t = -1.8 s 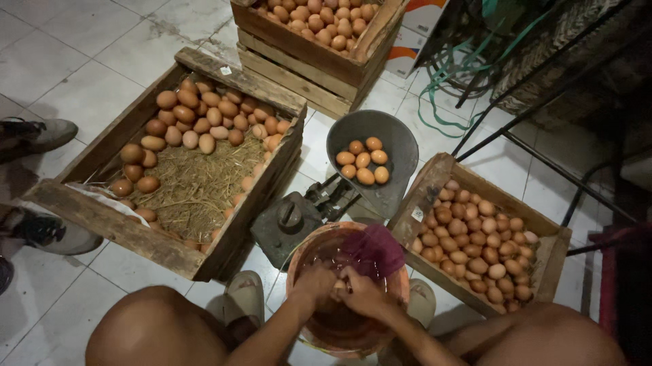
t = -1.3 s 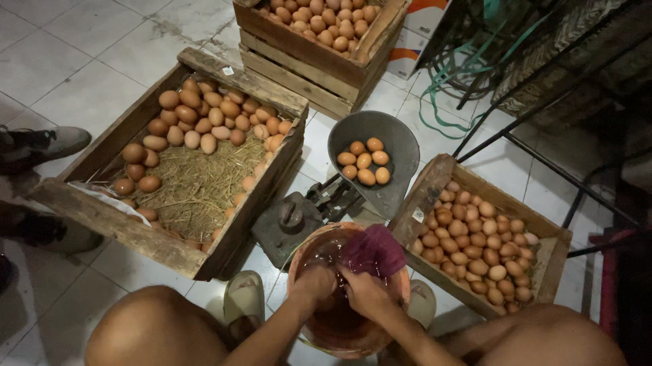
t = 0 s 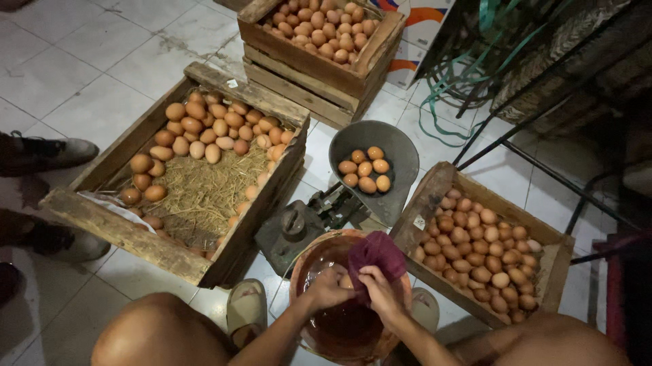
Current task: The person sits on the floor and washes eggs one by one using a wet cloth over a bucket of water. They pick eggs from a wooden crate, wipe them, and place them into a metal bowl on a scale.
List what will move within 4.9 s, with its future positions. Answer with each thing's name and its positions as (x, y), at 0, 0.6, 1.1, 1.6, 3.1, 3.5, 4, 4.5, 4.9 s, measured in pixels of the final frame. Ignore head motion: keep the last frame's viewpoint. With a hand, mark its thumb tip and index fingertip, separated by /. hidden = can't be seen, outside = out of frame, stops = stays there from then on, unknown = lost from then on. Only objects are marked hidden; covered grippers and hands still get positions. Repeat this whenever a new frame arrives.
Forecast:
left hand: (360, 294)/(349, 279) (351, 283)/(348, 272) (342, 268)/(348, 281) (346, 262)/(347, 280) (352, 269)/(353, 273) (349, 267)/(353, 272) (351, 267)/(349, 269) (340, 279)/(346, 279) (349, 277)/(356, 276)
right hand: (362, 277)/(359, 275) (356, 283)/(365, 285) (364, 291)/(360, 272) (352, 293)/(351, 275) (354, 285)/(352, 270) (357, 282)/(355, 270) (354, 279)/(355, 271) (352, 292)/(353, 272) (354, 286)/(354, 276)

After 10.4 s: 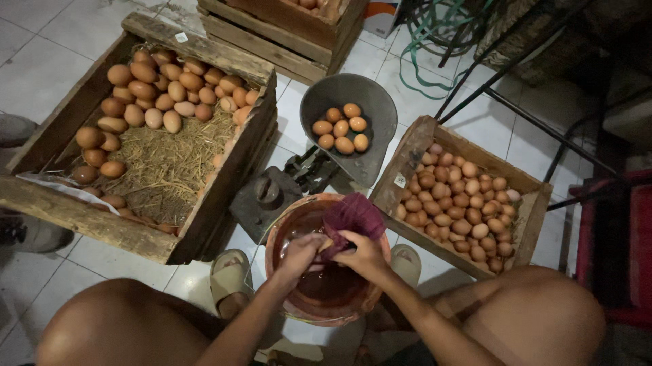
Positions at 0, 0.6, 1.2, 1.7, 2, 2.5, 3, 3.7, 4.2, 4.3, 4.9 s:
left hand: (324, 240)/(328, 238) (334, 242)/(330, 237) (323, 242)/(328, 245) (327, 237)/(327, 232) (326, 236)/(327, 238) (332, 240)/(328, 246) (323, 238)/(325, 236) (319, 243)/(313, 237) (331, 240)/(329, 239) stops

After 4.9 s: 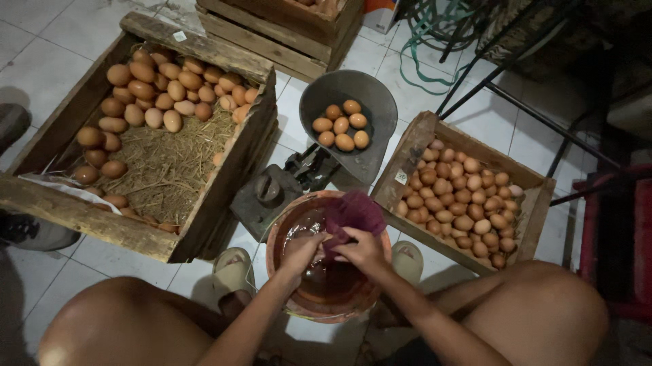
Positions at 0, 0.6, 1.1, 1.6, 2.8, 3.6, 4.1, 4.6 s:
left hand: (328, 233)/(327, 238) (331, 233)/(326, 229) (329, 232)/(325, 222) (332, 229)/(328, 224) (324, 233)/(323, 227) stops
right hand: (330, 248)/(332, 231) (327, 248)/(329, 227) (331, 249)/(330, 226) (333, 247)/(339, 220) (334, 244)/(336, 220) (322, 249)/(329, 217) (331, 244)/(332, 227) (334, 244)/(333, 228)

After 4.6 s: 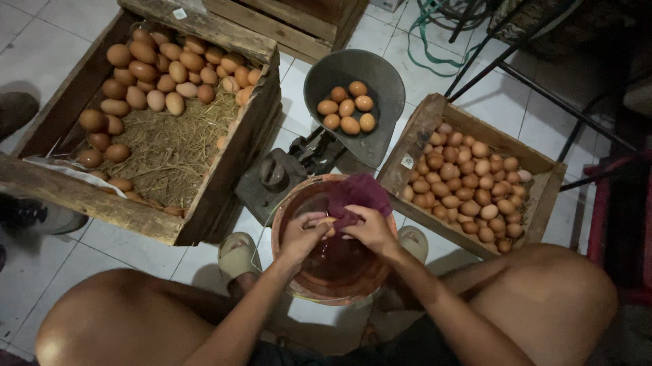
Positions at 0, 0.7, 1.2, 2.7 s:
right hand: (338, 230)/(337, 214) (339, 222)/(341, 208) (335, 229)/(338, 200) (341, 222)/(339, 209)

